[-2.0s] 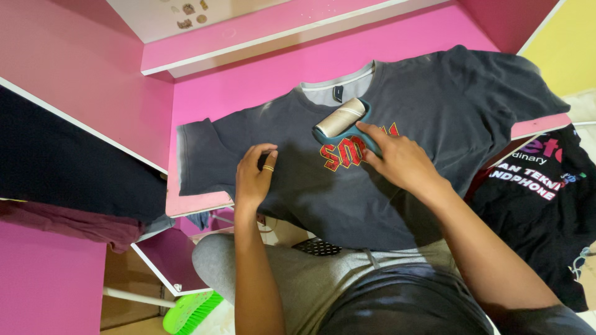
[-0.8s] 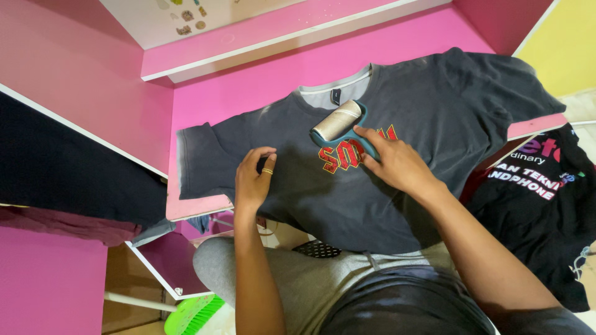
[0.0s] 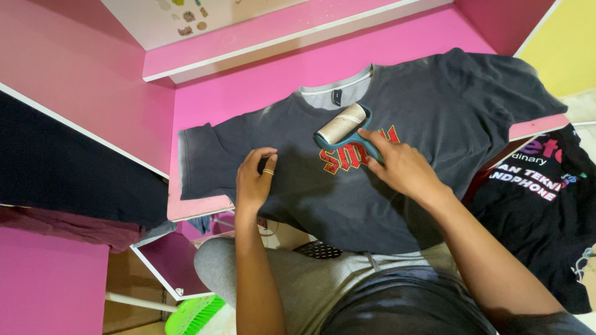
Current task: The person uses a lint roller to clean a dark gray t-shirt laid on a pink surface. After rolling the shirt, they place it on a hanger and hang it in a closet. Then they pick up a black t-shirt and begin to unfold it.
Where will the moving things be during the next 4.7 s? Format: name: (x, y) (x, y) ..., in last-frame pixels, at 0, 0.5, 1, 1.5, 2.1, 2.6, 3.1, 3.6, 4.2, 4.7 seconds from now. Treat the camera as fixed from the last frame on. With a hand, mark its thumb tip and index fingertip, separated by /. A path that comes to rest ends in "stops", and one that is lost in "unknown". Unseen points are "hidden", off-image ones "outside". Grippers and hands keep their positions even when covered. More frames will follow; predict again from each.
teal-handled lint roller: (348, 132) (347, 130) (345, 129) (346, 132) (346, 131) (347, 131) (339, 122) stops
right hand: (367, 161)/(365, 127) (364, 158)/(363, 126) (362, 156)/(362, 126) (363, 157)/(363, 126) (364, 157)/(363, 126) (365, 158)/(361, 126) (354, 146)/(349, 115) (356, 149)/(351, 117) (356, 150)/(353, 120) (352, 145)/(348, 114)

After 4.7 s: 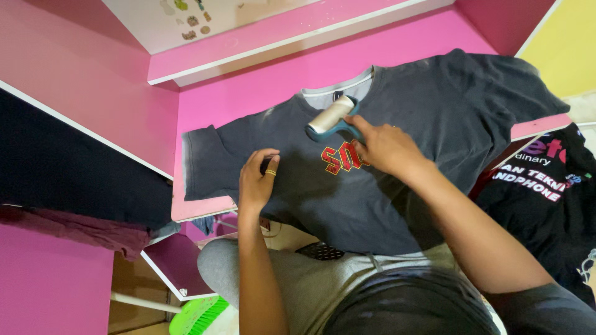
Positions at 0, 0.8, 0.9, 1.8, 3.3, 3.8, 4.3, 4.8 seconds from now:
teal-handled lint roller: (337, 121) (323, 115) (325, 115) (306, 110) (294, 113) (355, 147) (307, 122) (324, 154)
left hand: (277, 156)/(275, 152) (275, 156)/(274, 152) (275, 156)/(274, 152) (275, 158)/(274, 154) (237, 165)/(221, 145) (222, 164)/(208, 150) stops
right hand: (354, 146)/(350, 116) (341, 142)/(333, 110) (342, 143)/(334, 110) (328, 131)/(314, 104) (319, 136)/(305, 107) (382, 169)/(370, 140) (328, 147)/(317, 117) (361, 172)/(331, 147)

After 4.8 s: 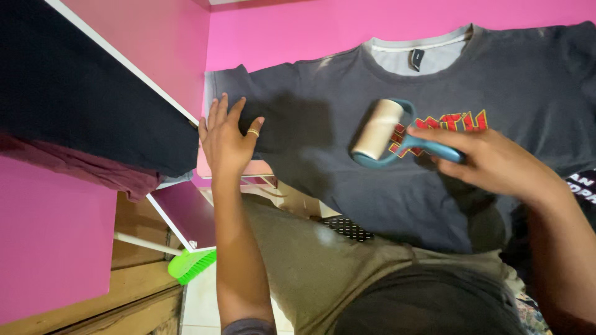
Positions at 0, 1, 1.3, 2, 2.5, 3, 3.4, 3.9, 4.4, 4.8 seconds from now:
teal-handled lint roller: (396, 137) (307, 69) (366, 106) (430, 148) (477, 85) (537, 141) (573, 180) (522, 92) (472, 77) (477, 63)
dark gray t-shirt with red logo: (430, 138) (430, 138) (430, 138) (430, 138) (430, 138) (430, 138) (418, 148) (419, 151) (410, 137) (414, 132)
left hand: (261, 120)/(241, 99) (248, 118)/(233, 105) (246, 117)/(228, 114) (261, 122)/(250, 103) (358, 120)/(355, 97) (412, 118)/(411, 90) (382, 114)/(384, 89) (313, 127)/(302, 99) (296, 101)/(287, 72) (291, 94)/(281, 71)
right hand: (438, 169)/(409, 130) (329, 99)/(319, 60) (396, 126)/(380, 93) (471, 175)/(450, 134) (487, 122)/(501, 83) (553, 186)/(561, 139) (594, 228)/outside (533, 135)/(542, 117) (488, 110)/(496, 97) (490, 96)/(497, 83)

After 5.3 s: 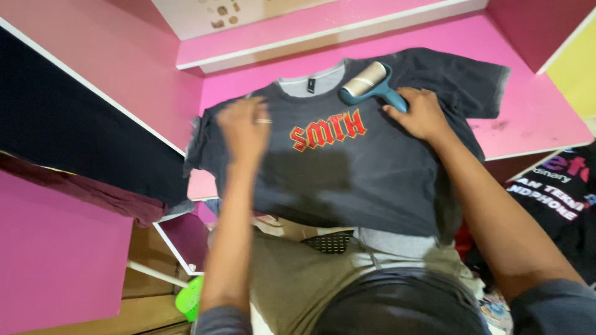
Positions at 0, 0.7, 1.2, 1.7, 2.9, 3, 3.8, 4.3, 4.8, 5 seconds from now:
teal-handled lint roller: (372, 87) (373, 79) (373, 79) (374, 78) (375, 76) (375, 76) (378, 76) (377, 78) (377, 82) (377, 85)
left hand: (264, 106)/(262, 99) (541, 251)/(546, 222) (571, 283)/(571, 265) (559, 282)/(555, 271) (544, 293)/(538, 273) (536, 292)/(530, 275) (509, 256)/(506, 234) (535, 284)/(566, 259) (514, 295)/(542, 272) (460, 213)/(468, 186)

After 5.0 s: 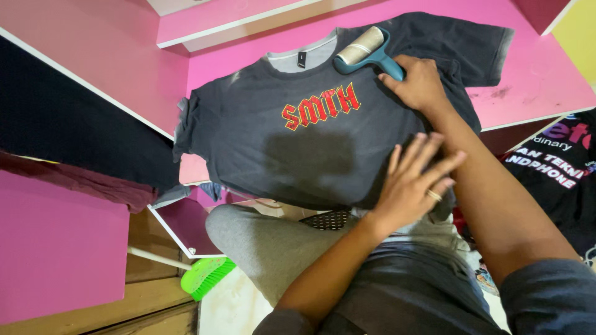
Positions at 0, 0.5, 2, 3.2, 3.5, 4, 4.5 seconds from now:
teal-handled lint roller: (369, 54) (369, 55) (347, 130) (383, 110) (334, 47) (359, 89) (372, 99)
left hand: (458, 187)/(466, 157) (457, 188)/(465, 160) (249, 129)/(237, 113) (244, 136)/(232, 123) (236, 136)/(229, 126) (228, 140)/(224, 136) (227, 139)/(222, 134)
right hand: (382, 75)/(392, 65) (383, 78)/(393, 67) (370, 146)/(361, 125) (406, 130)/(403, 109) (342, 69)/(345, 49) (372, 112)/(368, 89) (389, 118)/(386, 96)

